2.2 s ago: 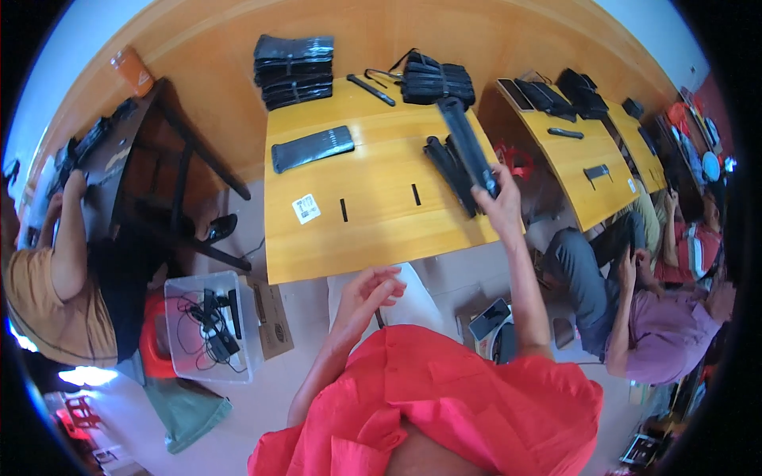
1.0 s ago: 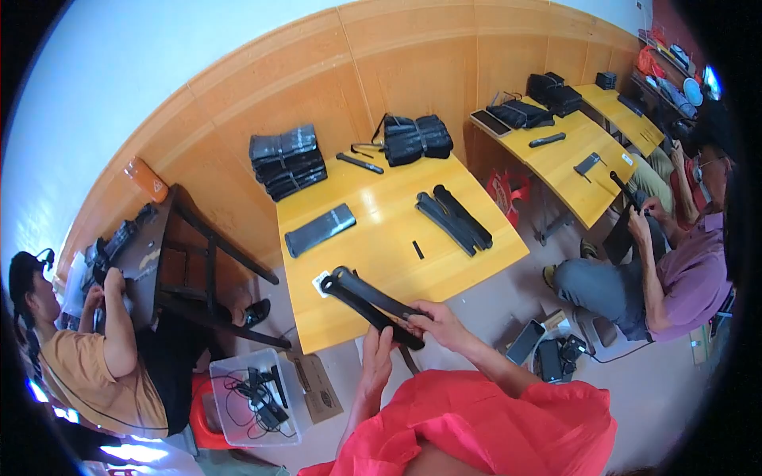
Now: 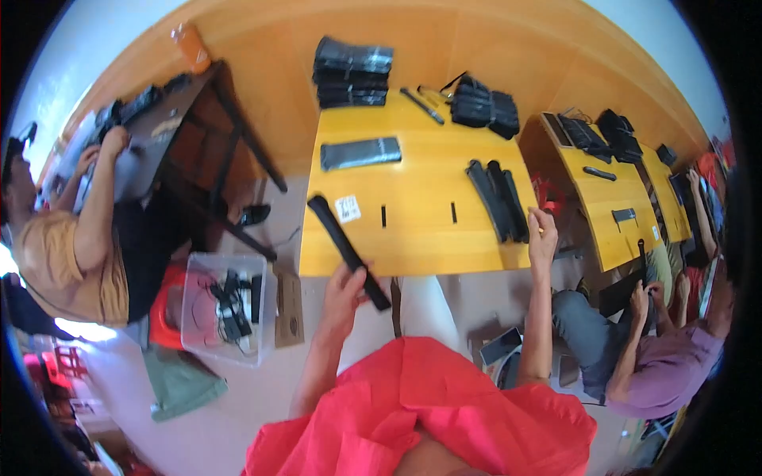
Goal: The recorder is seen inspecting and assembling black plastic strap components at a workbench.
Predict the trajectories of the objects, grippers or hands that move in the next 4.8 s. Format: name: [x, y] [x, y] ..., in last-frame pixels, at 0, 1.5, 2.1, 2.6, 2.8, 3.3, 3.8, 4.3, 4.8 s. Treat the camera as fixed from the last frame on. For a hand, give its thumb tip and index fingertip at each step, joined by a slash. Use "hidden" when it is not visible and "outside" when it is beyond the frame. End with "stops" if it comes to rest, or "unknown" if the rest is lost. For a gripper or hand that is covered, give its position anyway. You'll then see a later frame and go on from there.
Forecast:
stack of black straps: [349, 252] [376, 220] [388, 223] [379, 229] [376, 231] [374, 228] [375, 227] [373, 224] [368, 227]
left hand: [361, 268]/[368, 260] [408, 261]/[417, 258] [416, 268]/[426, 265] [412, 267]/[422, 266] [413, 267]/[422, 266] [408, 265]/[416, 263] [409, 263]/[417, 259] [414, 264]/[419, 258] [414, 266]/[417, 261]
right hand: [529, 216]/[530, 211] [425, 272]/[421, 261] [431, 278]/[428, 269] [432, 276]/[428, 269] [432, 276]/[429, 268] [431, 269]/[427, 261] [435, 273]/[431, 267] stops

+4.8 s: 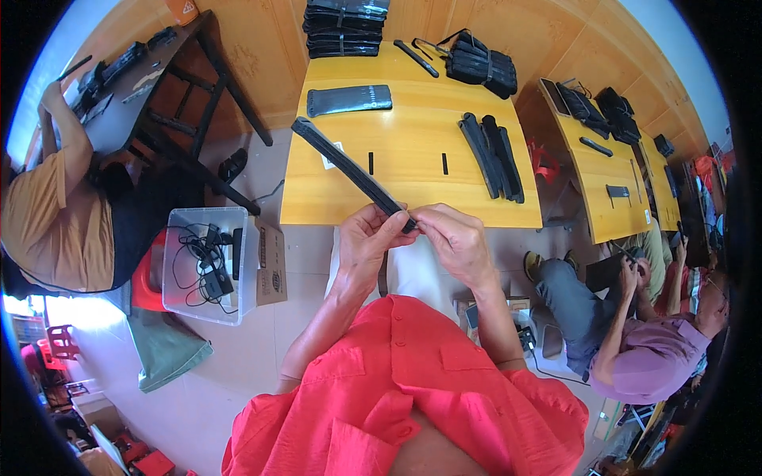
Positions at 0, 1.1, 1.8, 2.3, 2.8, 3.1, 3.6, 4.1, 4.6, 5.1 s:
stack of black straps: [354, 173] [377, 178] [358, 259] [320, 180] [315, 172] [312, 179] stops
single black strap with logo: hidden [404, 221] [598, 159] [522, 141] [464, 190] [440, 206] [405, 163] stops
left hand: [402, 212]/[405, 208] [391, 221]/[401, 223] [321, 299]/[327, 309] [306, 215]/[314, 209] [329, 194]/[316, 174] [425, 209]/[430, 194] [377, 162]/[376, 163] [376, 149]/[375, 146] stops
right hand: [423, 224]/[419, 215] [421, 217]/[417, 212] [587, 136]/[586, 133] [557, 165]/[554, 151] [491, 188]/[483, 174] [468, 204]/[458, 190] [448, 164]/[446, 163] [446, 157]/[448, 156] unknown

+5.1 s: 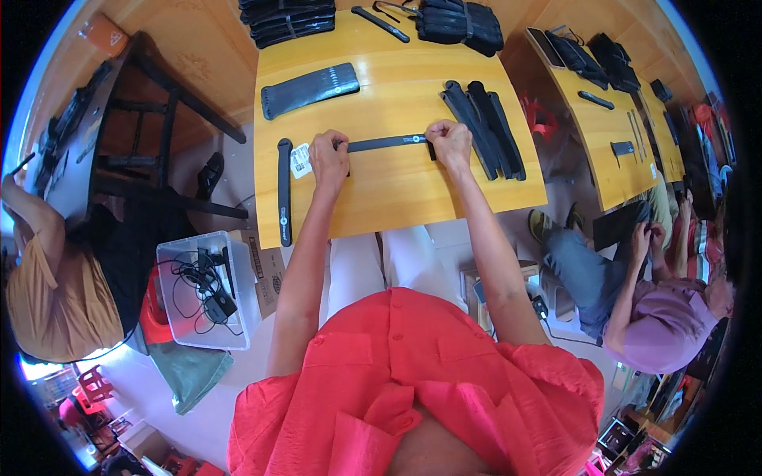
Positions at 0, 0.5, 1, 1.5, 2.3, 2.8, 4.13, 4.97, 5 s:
stack of black straps: [283, 192] [283, 192] [283, 192] [283, 192] [295, 213] [310, 213] [317, 217] [323, 210] [323, 210]
left hand: [343, 142]/[342, 139] [341, 144]/[335, 144] [352, 151]/[342, 136] [317, 185]/[307, 169] [298, 250]/[309, 239] [345, 227]/[354, 218] [359, 225]/[361, 224] [367, 228]/[368, 224] [366, 228]/[369, 224]
right hand: [430, 133]/[432, 131] [430, 132]/[431, 131] [422, 138]/[422, 126] [400, 173]/[405, 143] [323, 247]/[315, 207] [397, 267]/[389, 257] [405, 266]/[401, 256] [405, 245]/[402, 246] [406, 243]/[402, 244]

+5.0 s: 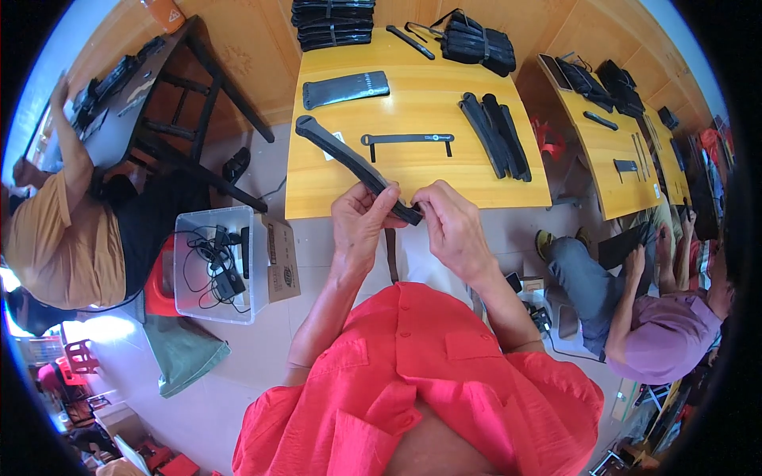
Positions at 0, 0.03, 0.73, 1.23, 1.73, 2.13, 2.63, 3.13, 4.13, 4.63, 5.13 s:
stack of black straps: [357, 167] [357, 167] [385, 166] [405, 166] [358, 263] [285, 176] [318, 162] stops
single black strap with logo: hidden hidden [408, 190] [462, 189] [501, 190] [497, 185] [476, 225] [418, 210] [408, 149] stops
left hand: [392, 186]/[393, 187] [392, 186]/[394, 187] [406, 204]/[417, 204] [402, 209]/[409, 227] [298, 293]/[295, 309] [286, 216]/[303, 224] [322, 199]/[322, 227] [405, 234]/[409, 219] [362, 148]/[364, 145] stops
right hand: [424, 204]/[422, 202] [425, 202]/[422, 201] [424, 184]/[423, 181] [405, 214]/[420, 209] [556, 152]/[555, 172] [530, 174]/[535, 189] [513, 210]/[508, 205] [456, 199]/[447, 185] [454, 148]/[453, 143] stops

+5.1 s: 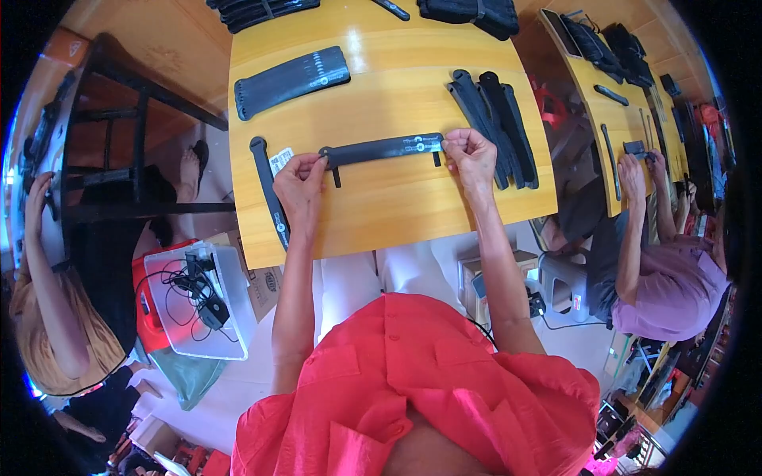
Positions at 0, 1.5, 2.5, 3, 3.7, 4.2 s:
left hand: [322, 160]/[320, 157] [322, 159]/[319, 159] [321, 158]/[318, 159] [321, 157]/[317, 158] [337, 156]/[318, 139] [374, 184]/[344, 146]
right hand: [442, 141]/[447, 136] [442, 140]/[445, 136] [442, 139]/[445, 139] [443, 138]/[444, 138] [436, 142]/[437, 130] [424, 163]/[439, 130]

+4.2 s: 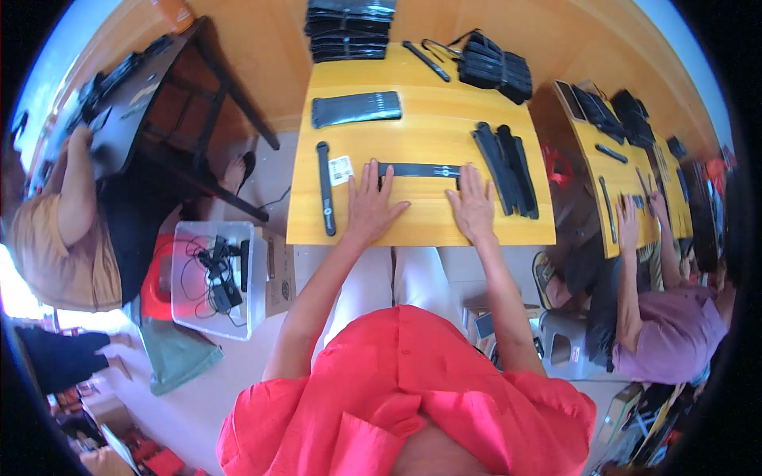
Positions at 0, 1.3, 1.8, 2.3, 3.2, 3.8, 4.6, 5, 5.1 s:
stack of black straps: [325, 188] [355, 214] [375, 209] [377, 212] [348, 205] [353, 204] [352, 204] [357, 197] [357, 197]
left hand: [406, 201]/[388, 166] [372, 249]/[379, 242] [394, 240]/[400, 231] [407, 246]/[404, 227] [407, 244]/[388, 225] [419, 254]/[395, 229] [424, 254]/[398, 236] [417, 251]/[395, 228] [416, 251]/[395, 226]
right hand: [447, 192]/[462, 168] [384, 271]/[381, 242] [431, 271]/[426, 258] [438, 271]/[433, 260] [430, 261]/[424, 252] [437, 262]/[434, 254] [434, 261]/[429, 253] [433, 250]/[428, 246] [434, 248]/[428, 245]

